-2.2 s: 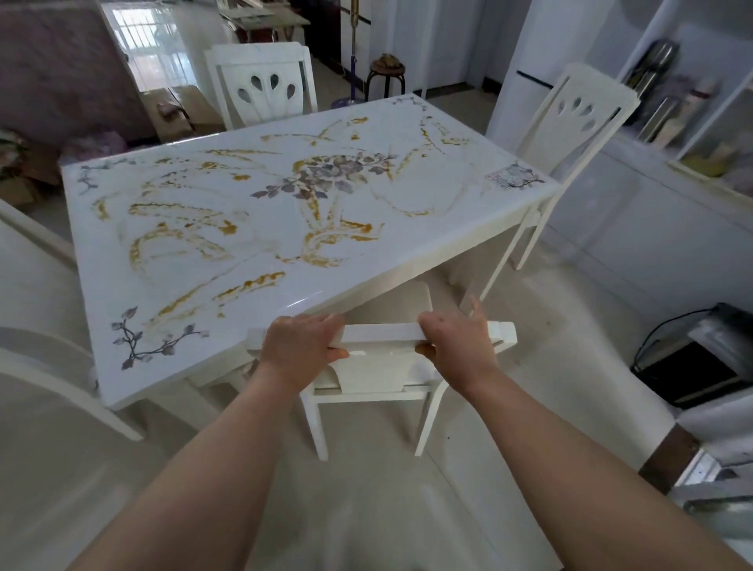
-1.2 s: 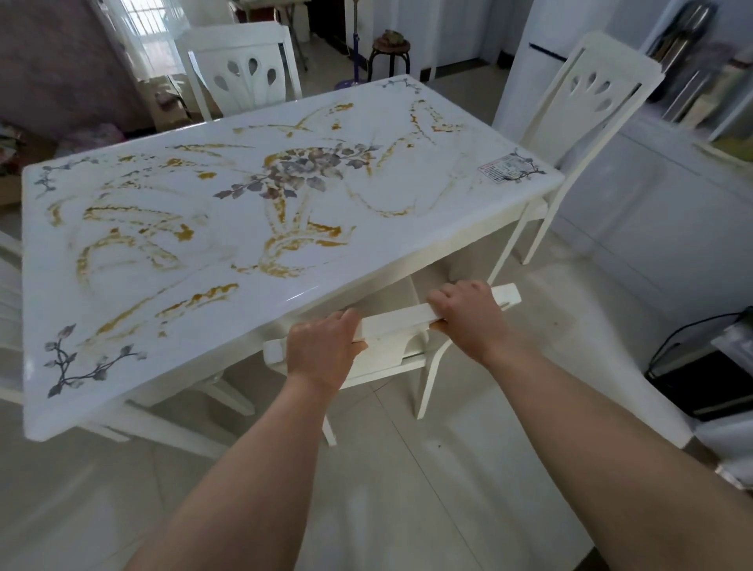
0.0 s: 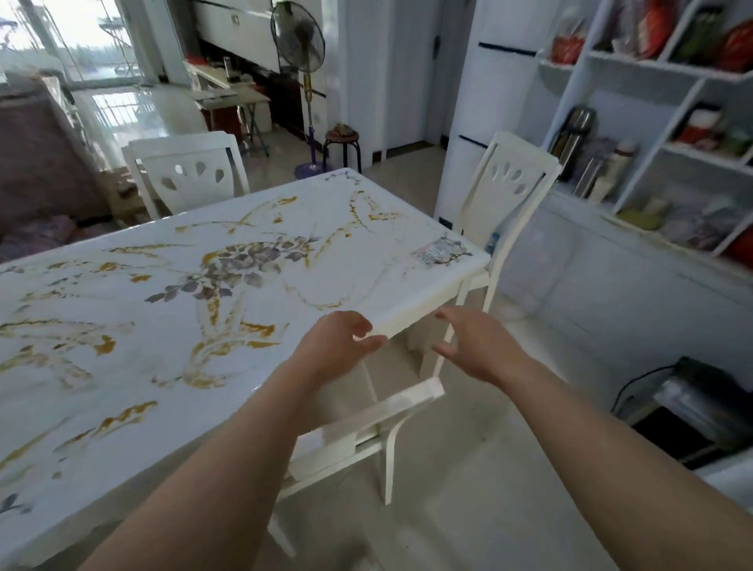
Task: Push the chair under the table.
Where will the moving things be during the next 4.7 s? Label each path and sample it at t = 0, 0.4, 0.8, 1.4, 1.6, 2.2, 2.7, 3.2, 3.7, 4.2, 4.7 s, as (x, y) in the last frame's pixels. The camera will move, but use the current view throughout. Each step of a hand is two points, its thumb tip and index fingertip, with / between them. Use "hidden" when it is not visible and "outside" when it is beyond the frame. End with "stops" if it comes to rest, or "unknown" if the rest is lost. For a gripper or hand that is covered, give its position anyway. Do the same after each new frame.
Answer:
white wooden dining chair: (497, 206) (497, 206) (497, 206) (497, 206) (497, 206) (497, 206) (497, 193) (489, 201) (470, 209) (447, 203) (437, 206)
left hand: (384, 335)/(369, 327) (449, 280)/(440, 279) (518, 246)/(509, 249) (586, 200)/(577, 207) (581, 189)/(575, 196) (560, 148)/(554, 153) (556, 150)/(538, 158) (552, 157)/(540, 158) (515, 144)/(495, 133) (483, 145)/(468, 121) (469, 146)/(468, 139)
right hand: (430, 340)/(434, 309) (506, 288)/(513, 270) (574, 258)/(580, 243) (631, 208)/(630, 198) (620, 193)/(619, 185) (593, 146)/(581, 141) (561, 139)/(548, 136) (533, 144)/(515, 139) (492, 146)/(479, 133) (466, 142)/(456, 134) (452, 138)/(449, 126)

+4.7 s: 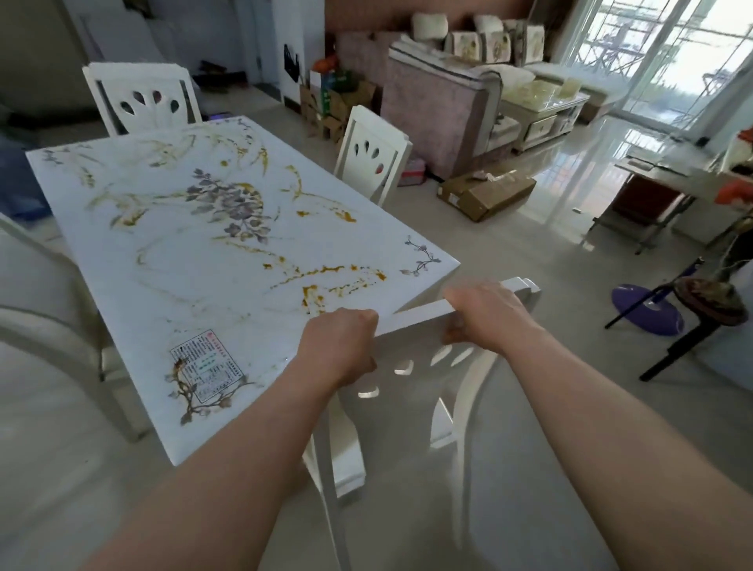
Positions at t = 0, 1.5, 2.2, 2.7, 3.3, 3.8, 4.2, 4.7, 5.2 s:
white wooden dining chair: (400, 400) (393, 429) (417, 398) (390, 405) (394, 430) (373, 459) (370, 484) (356, 472) (348, 461)
left hand: (372, 352)/(363, 332) (367, 417)/(360, 397) (410, 367)/(408, 356) (370, 376)/(360, 357) (384, 417)/(374, 395) (338, 474)/(330, 455) (337, 501)/(325, 487) (325, 467)/(322, 445) (314, 462)/(315, 442)
right hand: (445, 334)/(458, 311) (454, 403)/(462, 370) (480, 362)/(486, 331) (440, 365)/(450, 341) (453, 396)/(468, 380) (427, 439)/(441, 431) (422, 474)/(441, 462) (409, 460)/(420, 441) (399, 457)/(409, 438)

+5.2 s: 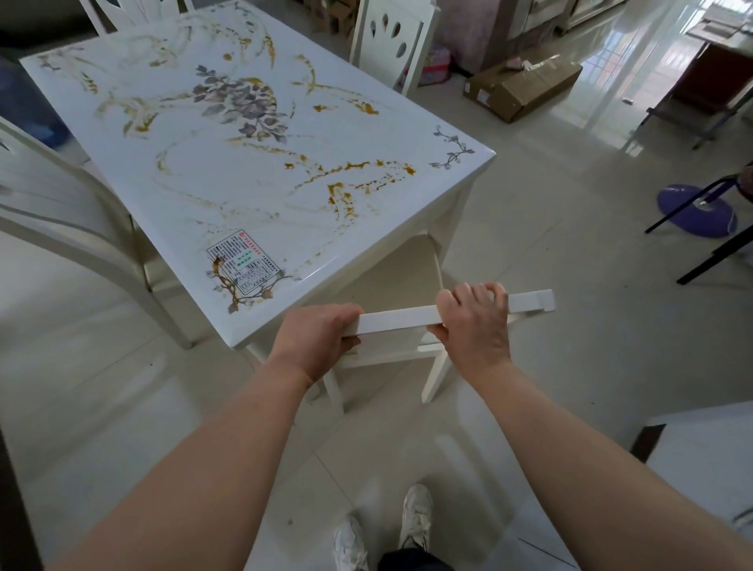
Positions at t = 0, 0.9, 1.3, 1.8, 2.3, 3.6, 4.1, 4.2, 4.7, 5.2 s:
white wooden dining chair: (391, 336) (409, 326) (403, 328) (410, 328) (429, 316) (472, 268) (487, 265) (489, 263) (467, 252) (463, 247)
left hand: (360, 331)/(359, 315) (396, 320)/(383, 309) (384, 290)/(369, 286) (393, 322)/(382, 290) (411, 317)/(403, 306) (448, 265)/(435, 249) (465, 264)/(449, 250) (469, 259)/(452, 245) (456, 247)/(435, 242) (455, 245)/(436, 241)
right hand: (439, 330)/(450, 310) (446, 312)/(463, 293) (438, 295)/(461, 274) (465, 313)/(467, 276) (456, 301)/(457, 285) (498, 270)/(504, 238) (509, 264)/(517, 232) (509, 259)/(516, 231) (482, 242)/(482, 217) (486, 242)/(484, 219)

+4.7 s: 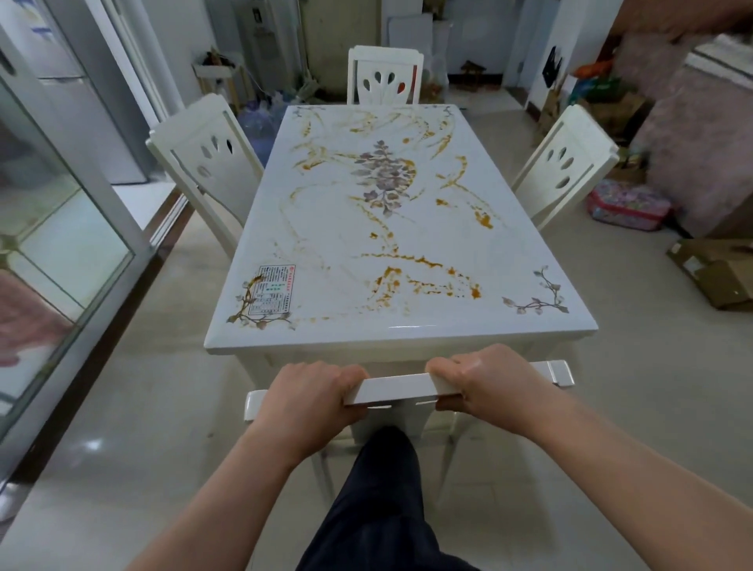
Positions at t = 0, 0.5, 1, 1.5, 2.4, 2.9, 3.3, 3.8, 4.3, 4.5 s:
white wooden dining chair: (398, 406) (414, 401) (412, 415) (407, 414) (607, 165) stops
left hand: (375, 391)/(366, 370) (394, 389)/(386, 372) (390, 399)/(388, 382) (388, 402)/(380, 389) (536, 313)/(519, 302) (708, 239)/(685, 240) (702, 173)/(683, 179) (667, 116)/(643, 115) (635, 120)/(615, 117) (623, 127)/(606, 121)
right hand: (439, 409)/(448, 381) (458, 413)/(465, 386) (457, 420)/(463, 395) (453, 415)/(457, 390) (588, 327)/(582, 312) outside/(750, 248) (738, 192)/(724, 192) (693, 123)/(680, 121) (658, 112)/(644, 112) (643, 113)/(628, 111)

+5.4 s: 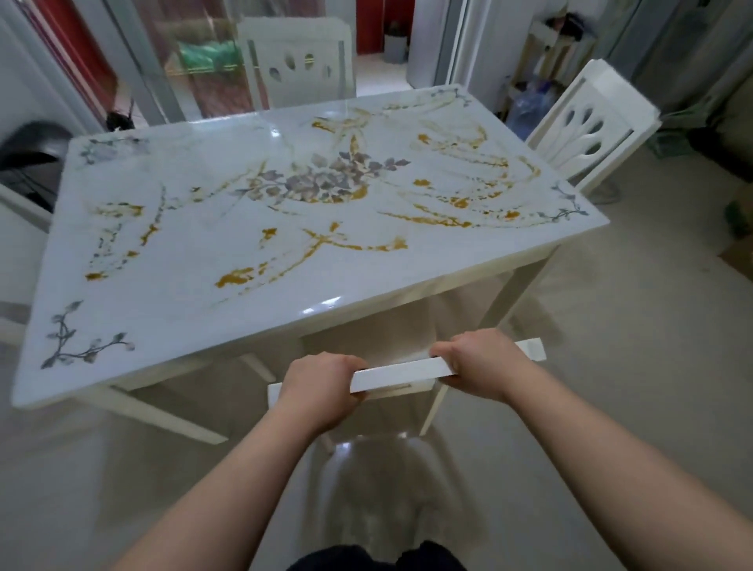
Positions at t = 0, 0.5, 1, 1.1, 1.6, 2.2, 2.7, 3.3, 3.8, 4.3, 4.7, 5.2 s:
white wooden dining chair: (394, 386) (384, 381) (378, 379) (377, 380) (389, 373) (391, 363) (390, 365) stops
left hand: (364, 381)/(366, 366) (371, 384)/(368, 359) (370, 380)/(367, 356) (369, 379)/(367, 357) (386, 377)/(379, 358) (391, 358)/(385, 341) (391, 360)/(384, 341) (426, 349)/(398, 315) (550, 312)/(539, 289) (751, 270)/(727, 257) outside (746, 119)/(722, 113)
right hand: (436, 368)/(436, 353) (435, 368)/(429, 349) (432, 368)/(423, 352) (434, 367)/(425, 353) (451, 354)/(442, 342) (450, 341)/(441, 326) (447, 342)/(439, 326) (466, 356)/(449, 305) (607, 329)/(595, 296) outside outside outside

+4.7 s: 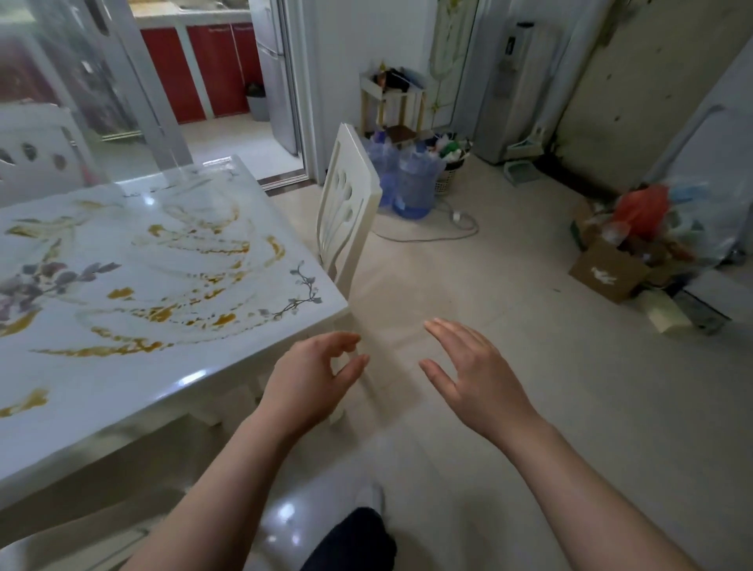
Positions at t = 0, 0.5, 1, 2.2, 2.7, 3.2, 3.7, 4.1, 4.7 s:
white wooden dining chair: (341, 218) (341, 218) (341, 218) (346, 205) (343, 212) (344, 214) (336, 210) (325, 205) (327, 204)
left hand: (368, 356)/(361, 336) (394, 197)/(381, 190) (396, 164)/(373, 153) (367, 169)/(354, 170) (363, 175)/(357, 178) (363, 172)/(349, 174) (352, 167)/(340, 168) (338, 160)/(327, 159) (341, 161)/(329, 161)
right hand: (424, 360)/(424, 329) (436, 207)/(434, 186) (427, 164)/(418, 143) (359, 157)/(343, 155) (354, 158)/(344, 161) (352, 155)/(345, 154) (341, 149)/(332, 149) (326, 143)/(320, 142) (330, 143)/(324, 139)

